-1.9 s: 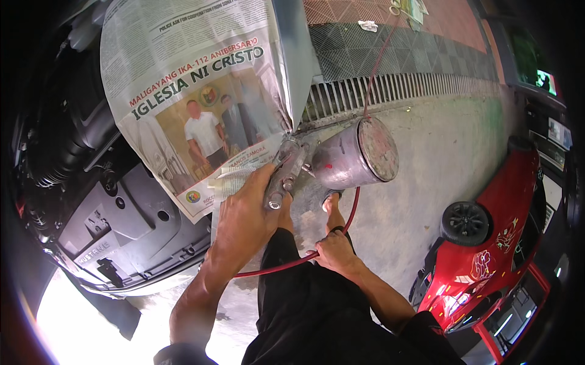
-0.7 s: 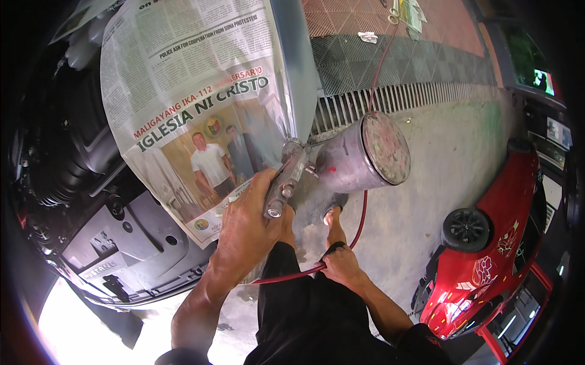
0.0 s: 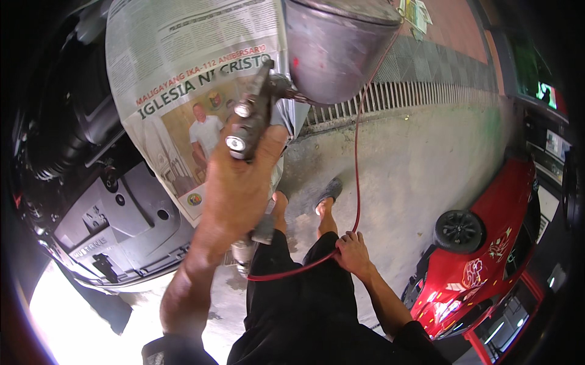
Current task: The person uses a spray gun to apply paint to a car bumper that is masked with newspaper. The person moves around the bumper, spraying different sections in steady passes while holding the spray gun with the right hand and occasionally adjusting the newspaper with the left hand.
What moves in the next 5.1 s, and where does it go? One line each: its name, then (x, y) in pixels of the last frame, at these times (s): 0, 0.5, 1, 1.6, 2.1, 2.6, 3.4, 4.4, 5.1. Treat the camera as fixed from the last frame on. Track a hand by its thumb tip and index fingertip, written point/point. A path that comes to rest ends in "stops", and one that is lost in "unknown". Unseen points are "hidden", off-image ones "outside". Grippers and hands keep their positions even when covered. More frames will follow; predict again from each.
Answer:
metal paint spray gun: (270, 91) (345, 171) (328, 195) (301, 168) (301, 160) (305, 160) (299, 145) (303, 149) (327, 181)
red air hose: (333, 254) (298, 220) (288, 237) (260, 220) (247, 249) (248, 247) (244, 253) (247, 256) (275, 228)
small newspaper masking sheet: (229, 187) (229, 187) (229, 187) (253, 220) (252, 221) (250, 222) (251, 221) (246, 225) (242, 219)
left hand: (282, 129)/(274, 125) (364, 205)/(327, 186) (278, 247)/(292, 230) (244, 271)/(244, 266) (241, 272)/(241, 267) (240, 272)/(240, 266) (239, 269)/(240, 264) (242, 270)/(243, 264) (244, 274)/(243, 267)
right hand: (333, 254)/(339, 244) (329, 234)/(338, 197) (303, 207)/(306, 200) (275, 177)/(284, 184) (276, 169)/(285, 175) (278, 168)/(288, 174) (273, 156)/(285, 164) (279, 160)/(290, 171) (302, 190)/(308, 192)

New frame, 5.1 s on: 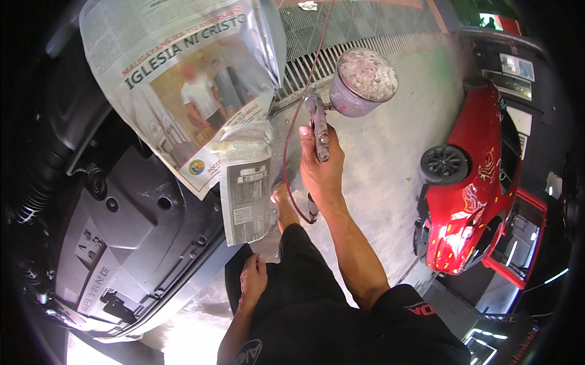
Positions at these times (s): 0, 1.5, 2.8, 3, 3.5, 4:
metal paint spray gun: (322, 114) (342, 115) (307, 36) (303, 27) (297, 33) (296, 1)
red air hose: (286, 178) (366, 108) (361, 84) (360, 78) (343, 33) (355, 57)
left hand: (262, 260)/(258, 255) (304, 235)/(282, 224) (319, 182)/(291, 167) (319, 180)/(291, 166) (319, 176)/(292, 164) (317, 175)/(290, 164)
right hand: (302, 127)/(306, 133) (345, 128)/(337, 126) (310, 42)/(308, 49) (306, 34)/(305, 40) (301, 41)/(303, 48) (296, 7)/(297, 14)

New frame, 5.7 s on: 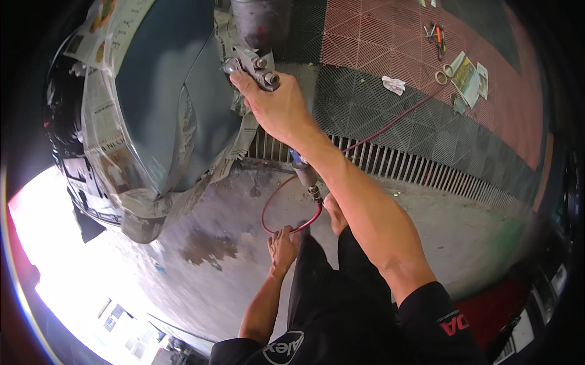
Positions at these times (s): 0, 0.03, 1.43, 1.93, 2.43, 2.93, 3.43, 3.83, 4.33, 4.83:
metal paint spray gun: (256, 62) (253, 63) (253, 20) (249, 34) (253, 19) (248, 38) (250, 43) (244, 43) outside outside
red air hose: (274, 232) (275, 232) (291, 227) (292, 227) (294, 226) (292, 222) (294, 222) (293, 221) (287, 203) (287, 172)
left hand: (297, 234)/(291, 231) (298, 234)/(292, 230) (340, 200)/(330, 201) (341, 201)/(331, 201) (340, 197)/(329, 200) (340, 192)/(330, 194) (341, 193)/(332, 194) (342, 193)/(332, 192) (335, 169)/(326, 171) (346, 143)/(338, 144)
right hand: (232, 75)/(246, 99) (229, 75)/(245, 99) (237, 31)/(250, 44) (231, 46)/(246, 58) (233, 29)/(246, 42) (235, 46)/(252, 60) (237, 52)/(250, 63) (231, 51)/(244, 58) outside outside

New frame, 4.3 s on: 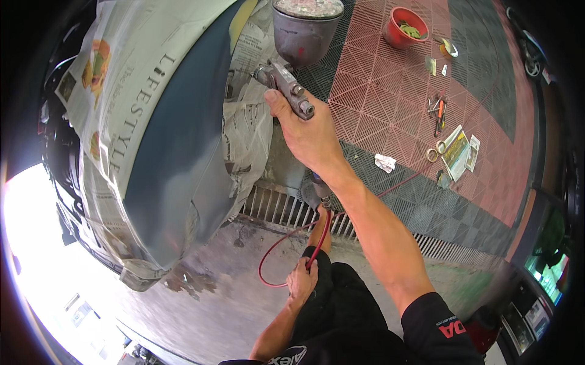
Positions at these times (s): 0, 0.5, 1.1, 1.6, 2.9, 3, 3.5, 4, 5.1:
metal paint spray gun: (288, 78) (284, 56) (296, 20) outside outside outside (316, 2) (308, 13) (311, 12)
red air hose: (272, 285) (275, 264) (290, 259) (305, 248) (320, 244) (321, 245) stops
left hand: (315, 262)/(308, 261) (329, 245)/(321, 242) (345, 229)/(338, 228) (359, 213)/(351, 214) (370, 210)/(363, 211) (371, 210)/(363, 211) (372, 206)/(364, 208) stops
right hand: (268, 95)/(273, 107) (267, 69)/(278, 85) (278, 26)/(286, 48) (290, 2)/(298, 25) outside/(308, 19) outside/(308, 21) (301, 4)/(309, 24) (294, 15)/(299, 32) (295, 16)/(302, 33)

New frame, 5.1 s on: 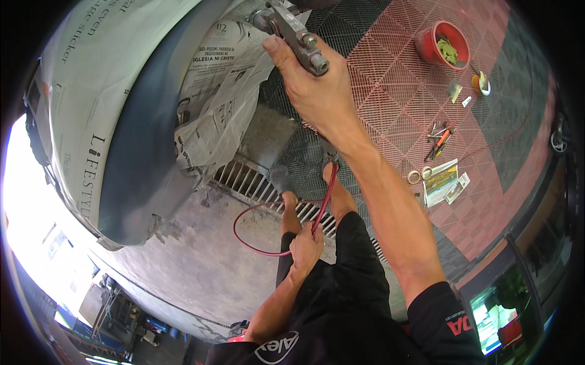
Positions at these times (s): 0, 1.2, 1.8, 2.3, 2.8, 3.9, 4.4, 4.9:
metal paint spray gun: (295, 33) (257, 71) (306, 20) (284, 46) (240, 100) (269, 51) (229, 108) (263, 52)
left hand: (319, 226)/(313, 225) (315, 233)/(309, 232) (319, 224)/(313, 223) (318, 228)/(312, 227) (317, 239)/(312, 238) (321, 233)/(315, 232) (320, 240)/(314, 239) (323, 236)/(317, 235)
right hand: (264, 45)/(277, 61) (234, 93)/(253, 101) (272, 28)/(284, 52) (255, 60)/(272, 70) (220, 131)/(247, 128) (235, 72)/(258, 80) (208, 137)/(239, 134) (230, 75)/(250, 80)

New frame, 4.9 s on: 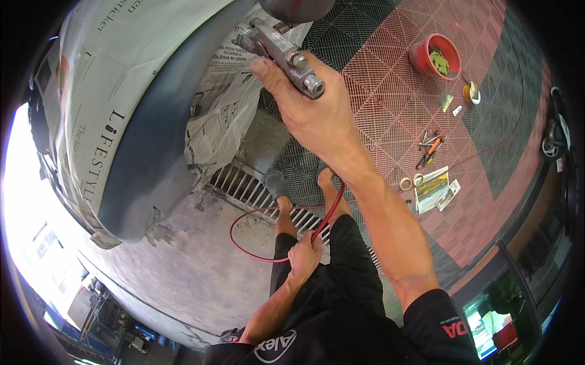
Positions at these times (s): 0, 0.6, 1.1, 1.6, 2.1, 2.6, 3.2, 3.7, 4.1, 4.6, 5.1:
metal paint spray gun: (283, 53) (322, 19) (296, 59) (251, 114) (279, 104) (300, 53) (309, 50) (240, 157) (218, 198) (206, 216) (201, 220)
red air hose: (265, 260) (266, 253) (264, 259) (264, 264) (265, 265) (268, 258) (279, 261) (282, 279) (280, 291) (289, 291) (289, 291)
left hand: (319, 236)/(313, 236) (321, 229)/(314, 228) (318, 234)/(312, 233) (316, 241)/(310, 241) (316, 241)/(310, 241) (322, 234)/(315, 234) (327, 229)/(321, 230) (320, 245)/(316, 245) (307, 262)/(305, 262) (306, 266)/(307, 267) (305, 266)/(306, 267)
right hand: (255, 69)/(268, 77) (290, 23)/(299, 50) (266, 73)/(285, 85) (237, 136)/(255, 130) (253, 117)/(268, 121) (273, 66)/(289, 87) (280, 73)/(293, 83) (231, 185)/(240, 173) (210, 212)/(223, 209) (198, 219)/(214, 217) (196, 226)/(208, 218)

